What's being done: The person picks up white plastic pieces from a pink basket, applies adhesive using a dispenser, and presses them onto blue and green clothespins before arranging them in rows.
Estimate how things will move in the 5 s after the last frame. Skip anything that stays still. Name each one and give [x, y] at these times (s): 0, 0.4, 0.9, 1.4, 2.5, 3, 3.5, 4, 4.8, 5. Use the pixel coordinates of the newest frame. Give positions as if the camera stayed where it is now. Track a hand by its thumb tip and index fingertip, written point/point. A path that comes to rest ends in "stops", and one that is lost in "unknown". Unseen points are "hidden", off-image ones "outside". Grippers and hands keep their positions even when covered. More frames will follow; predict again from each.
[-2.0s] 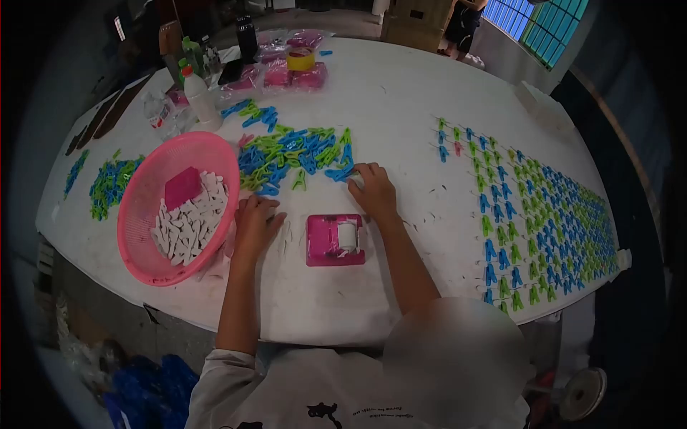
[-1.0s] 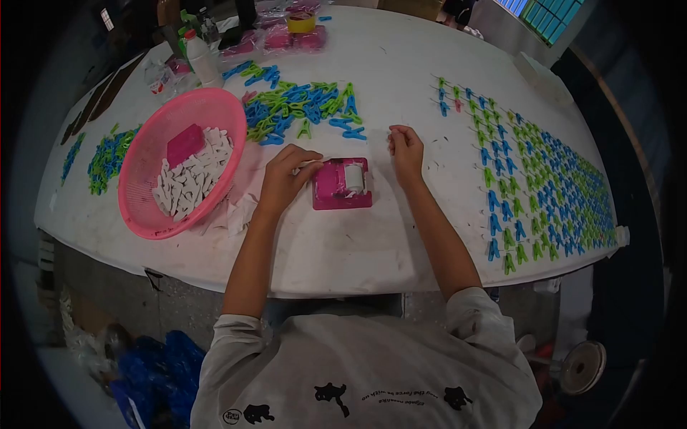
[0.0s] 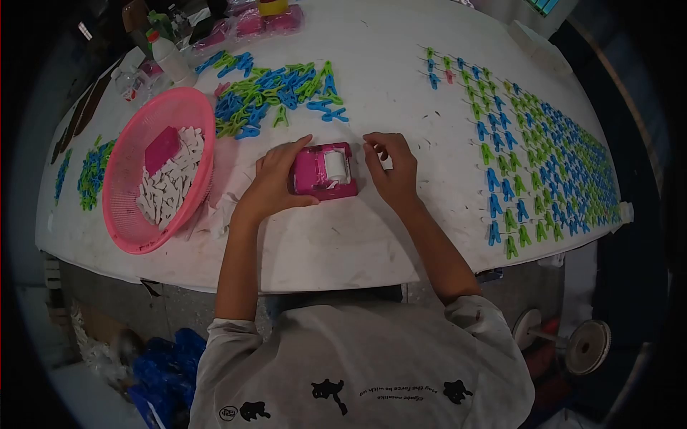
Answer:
small white tissue wad: [385, 162] [376, 168] [363, 178] [367, 174] [361, 181] [363, 179] [365, 175] [360, 182] [365, 178] [365, 178]
left hand: [315, 198]/[304, 134] [308, 209]/[304, 143] [315, 170]/[313, 154] [312, 168]/[313, 152] [315, 170]/[313, 161] [315, 171]/[313, 161] [301, 166]/[300, 160] [300, 168]/[300, 163] [312, 172]/[311, 164] [312, 173]/[312, 165]
right hand: [364, 150]/[365, 141] [357, 155]/[351, 145] [340, 171]/[336, 162] [349, 165]/[341, 156] [346, 178]/[336, 170] [349, 176]/[342, 169] [352, 168]/[342, 156] [346, 180]/[334, 168] [351, 176]/[346, 169] [351, 175]/[348, 169]

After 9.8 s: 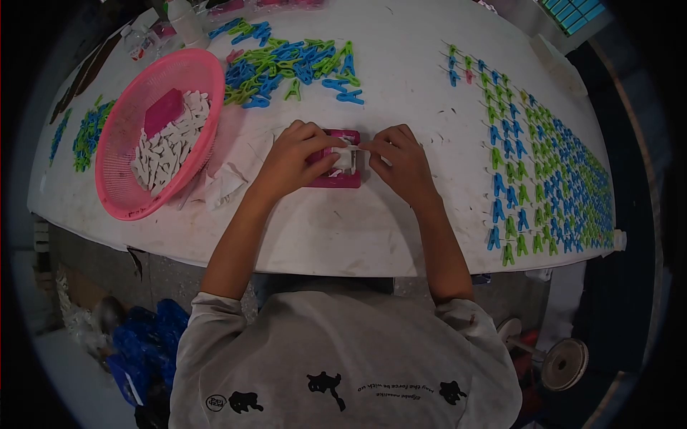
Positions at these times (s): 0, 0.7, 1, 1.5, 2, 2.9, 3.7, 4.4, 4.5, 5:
white plastic piece: [350, 148] [350, 148] [351, 148] [353, 149] [357, 150] [350, 153] [334, 131] [295, 122] [294, 124] [316, 131]
left hand: [332, 159]/[341, 145] [331, 159]/[341, 146] [332, 161]/[342, 146] [333, 162]/[343, 135] [334, 162]/[342, 137] [331, 156]/[336, 146] [321, 143]/[318, 134] [294, 122]/[292, 121] [292, 123]/[291, 122] [308, 130]/[306, 126]
right hand: [374, 157]/[364, 148] [373, 158]/[362, 149] [373, 159]/[362, 149] [375, 159]/[364, 150] [380, 159]/[367, 150] [363, 166]/[357, 158] [382, 149]/[384, 126] [356, 108]/[353, 91] [356, 110]/[355, 88] [357, 115]/[361, 101]

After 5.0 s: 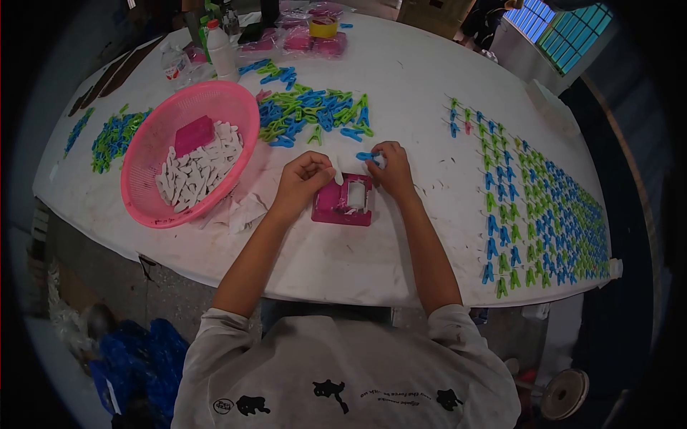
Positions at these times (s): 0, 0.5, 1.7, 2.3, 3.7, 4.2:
white plastic piece: [338, 173] [335, 171] [350, 186] [357, 185] stops
blue clothespin: [368, 157] [394, 146] [364, 191] stops
left hand: [331, 171]/[330, 168] [329, 171]/[328, 162] [341, 187]/[346, 178] [344, 194]/[348, 184] stops
right hand: [370, 162]/[374, 150] [388, 148]/[392, 142] [368, 201]/[367, 184] stops

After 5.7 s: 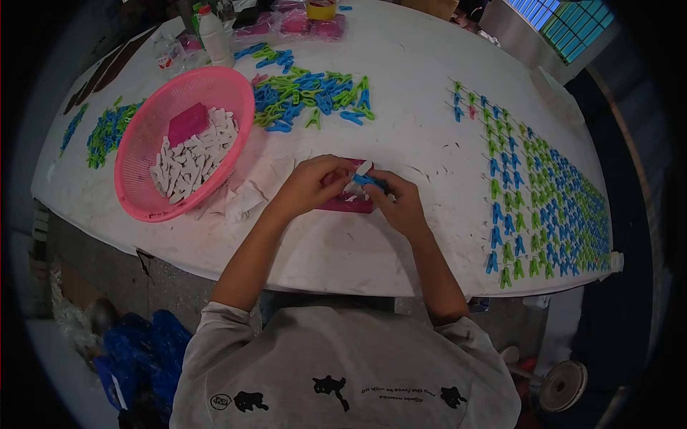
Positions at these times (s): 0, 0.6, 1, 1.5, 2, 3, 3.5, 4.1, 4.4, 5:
white plastic piece: [362, 172] [362, 171] [364, 171] [350, 172] [347, 165] [345, 168] [345, 169] [346, 167] [349, 174] [360, 181]
blue clothespin: [367, 181] [367, 180] [385, 171] [369, 171] [364, 165] [361, 166] [359, 167] [363, 170] [363, 172] [371, 177]
left hand: [343, 180]/[351, 167] [343, 180]/[352, 169] [334, 168]/[338, 157] [338, 175]/[343, 164] [335, 169]/[345, 156] [337, 175]/[335, 163] [337, 174]/[335, 165] [340, 176]/[338, 165] [329, 167]/[328, 158] [330, 167]/[329, 159]
right hand: [367, 189]/[367, 175] [368, 188]/[367, 174] [380, 175]/[377, 166] [362, 177]/[362, 162] [358, 172]/[357, 154] [352, 173]/[353, 160] [352, 173]/[350, 160] [358, 177]/[353, 163] [359, 178]/[354, 165] [368, 183]/[361, 170]

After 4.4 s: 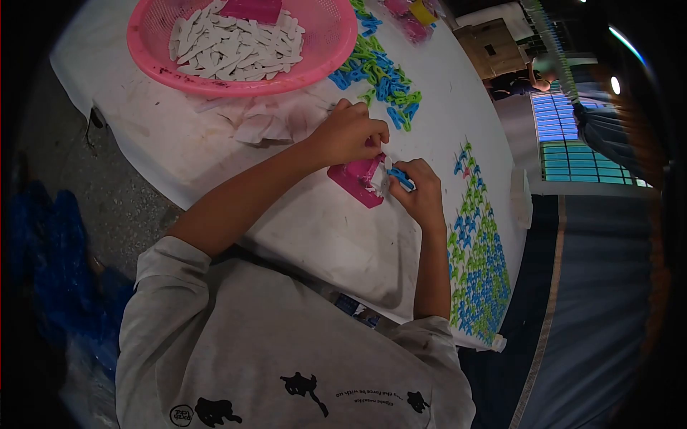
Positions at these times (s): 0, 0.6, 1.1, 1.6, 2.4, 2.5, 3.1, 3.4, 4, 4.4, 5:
white plastic piece: [386, 169] [387, 180] [391, 188] [393, 190] [406, 183] [405, 184] [401, 185] [423, 185] [440, 187] [437, 186] [423, 187]
blue clothespin: [400, 177] [399, 184] [404, 190] [405, 193] [421, 189] [422, 189] [415, 194] [424, 196] [442, 196] [439, 195] [426, 199]
right hand: [393, 179]/[396, 166] [393, 186]/[394, 172] [398, 194]/[400, 183] [402, 197]/[404, 188] [410, 187]/[415, 180] [411, 187]/[415, 180] [408, 187]/[409, 184] [417, 192]/[421, 187] [437, 201]/[446, 187] [432, 200]/[441, 186] [419, 196]/[424, 189]

